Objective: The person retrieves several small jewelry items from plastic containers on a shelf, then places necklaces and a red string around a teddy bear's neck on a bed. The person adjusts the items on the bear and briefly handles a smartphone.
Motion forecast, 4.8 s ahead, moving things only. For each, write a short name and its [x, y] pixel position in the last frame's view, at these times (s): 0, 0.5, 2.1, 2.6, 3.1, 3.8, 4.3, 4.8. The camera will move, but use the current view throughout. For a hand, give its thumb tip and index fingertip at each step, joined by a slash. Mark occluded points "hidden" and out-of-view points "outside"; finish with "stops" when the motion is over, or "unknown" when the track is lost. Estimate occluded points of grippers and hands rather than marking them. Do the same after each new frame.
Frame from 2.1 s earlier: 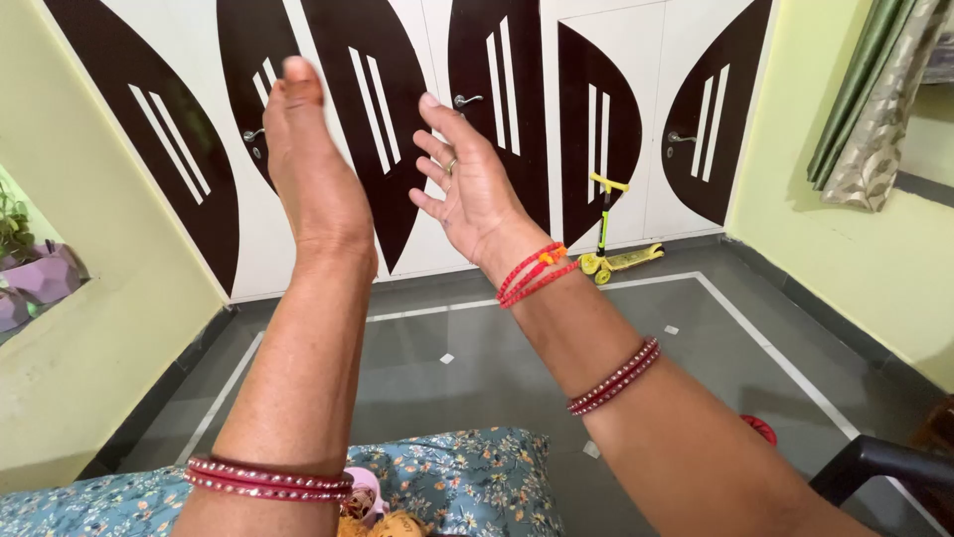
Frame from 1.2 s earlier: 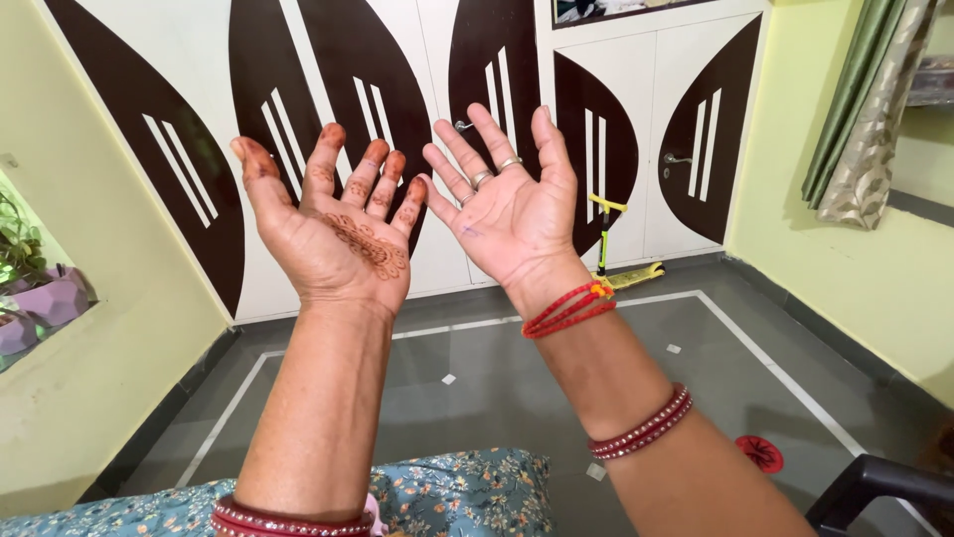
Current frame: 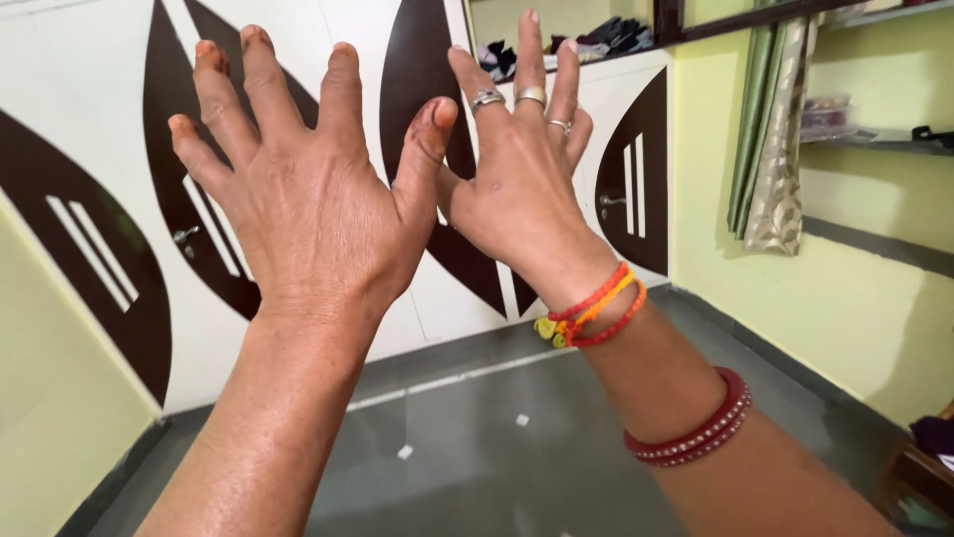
left hand: [434, 123]/[339, 70] [462, 72]/[349, 1] outside outside outside outside [855, 52]/[855, 68] [812, 92]/[786, 92]
right hand: [428, 158]/[461, 56] [442, 97]/outside unknown

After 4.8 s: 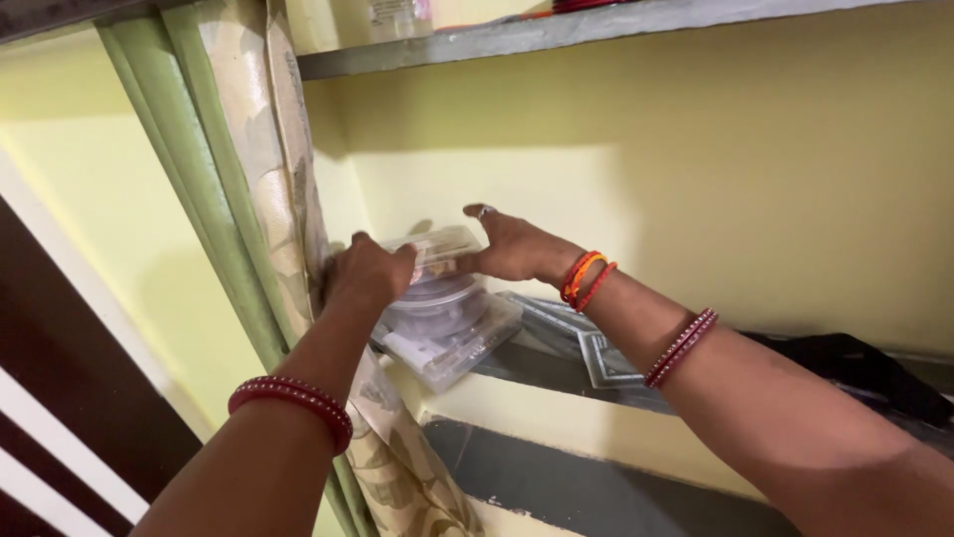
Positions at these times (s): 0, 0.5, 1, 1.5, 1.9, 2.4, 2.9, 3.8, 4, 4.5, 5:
rectangular clear jewelry box with white label: [432, 251] [417, 259] [400, 258] hidden hidden hidden hidden hidden hidden hidden hidden
left hand: [410, 252]/[362, 248] [403, 272]/[368, 264] [374, 267]/[338, 274] outside unknown
right hand: [451, 269]/[473, 208] [448, 273]/[458, 232] [445, 299]/[465, 232] outside unknown

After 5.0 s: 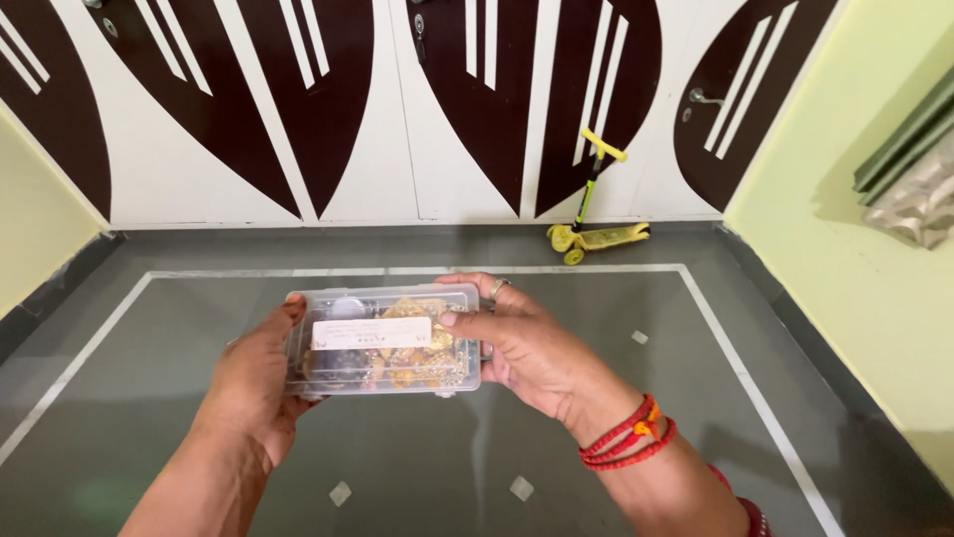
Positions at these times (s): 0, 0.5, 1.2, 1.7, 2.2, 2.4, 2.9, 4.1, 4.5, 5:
rectangular clear jewelry box with white label: [383, 340] outside outside outside outside outside outside hidden hidden hidden
left hand: [287, 302]/[319, 306] [352, 454]/[392, 444] outside outside outside outside outside [512, 149]/[504, 135] [560, 1]/outside outside
right hand: [447, 318]/[434, 289] [554, 504]/[526, 447] outside outside outside outside outside [586, 173]/[548, 162] [621, 32]/[593, 42] outside

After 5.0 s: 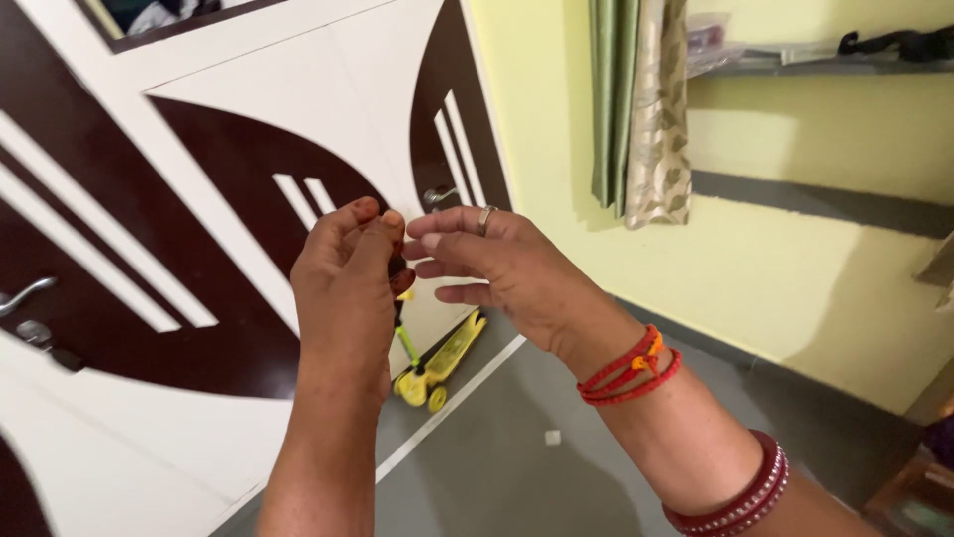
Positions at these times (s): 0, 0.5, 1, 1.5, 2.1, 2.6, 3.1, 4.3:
round clear container with pink bangles: [705, 34] [705, 34] [705, 34] [705, 34] [700, 38] [696, 41] [717, 3] [589, 43]
left hand: [388, 213]/[383, 203] [568, 31]/[559, 31] outside outside [723, 0]/outside [684, 29]/[644, 22] outside [580, 31]/[561, 46]
right hand: [433, 235]/[414, 233] [574, 40]/[553, 50] outside outside [723, 12]/[720, 14] [721, 28]/[747, 28] outside [632, 3]/[617, 3]

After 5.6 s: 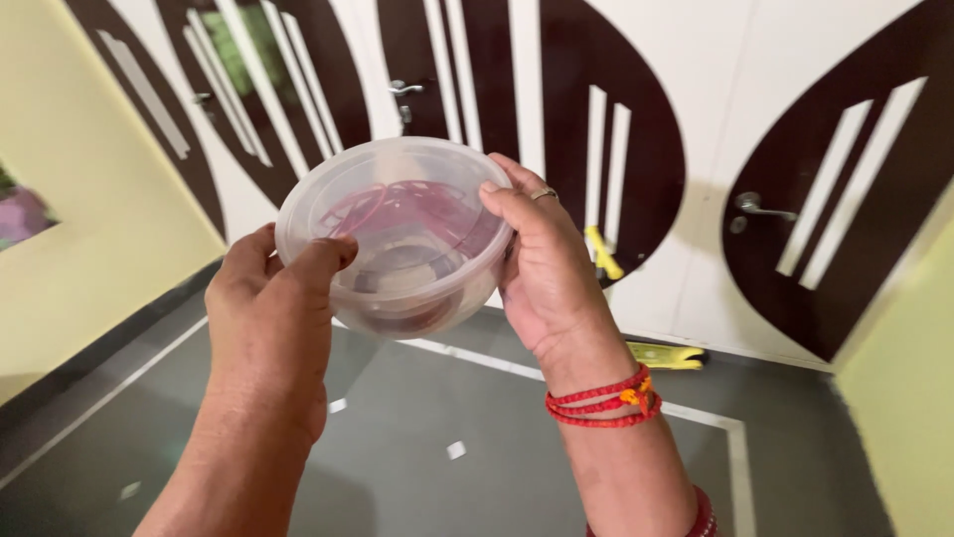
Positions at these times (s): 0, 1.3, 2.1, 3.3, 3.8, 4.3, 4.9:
round clear container with pink bangles: [395, 234] outside outside outside outside outside hidden
left hand: [342, 246]/[290, 231] outside outside outside outside outside outside
right hand: [491, 188]/[484, 157] outside outside outside outside outside outside

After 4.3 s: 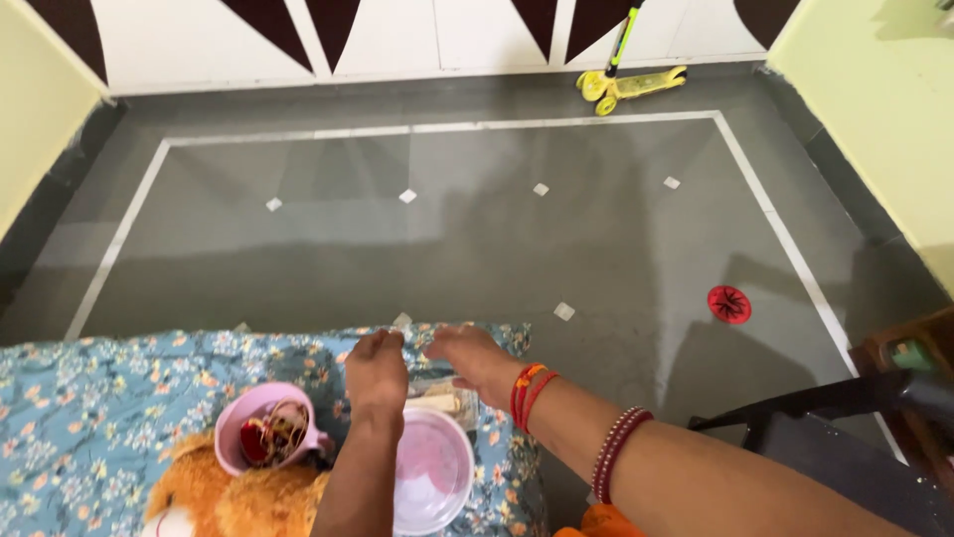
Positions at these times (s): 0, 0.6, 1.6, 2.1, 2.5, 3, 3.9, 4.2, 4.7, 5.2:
left hand: [398, 332]/[395, 335] outside outside outside outside outside outside outside outside outside
right hand: [427, 350]/[430, 339] outside outside outside outside outside outside outside outside outside

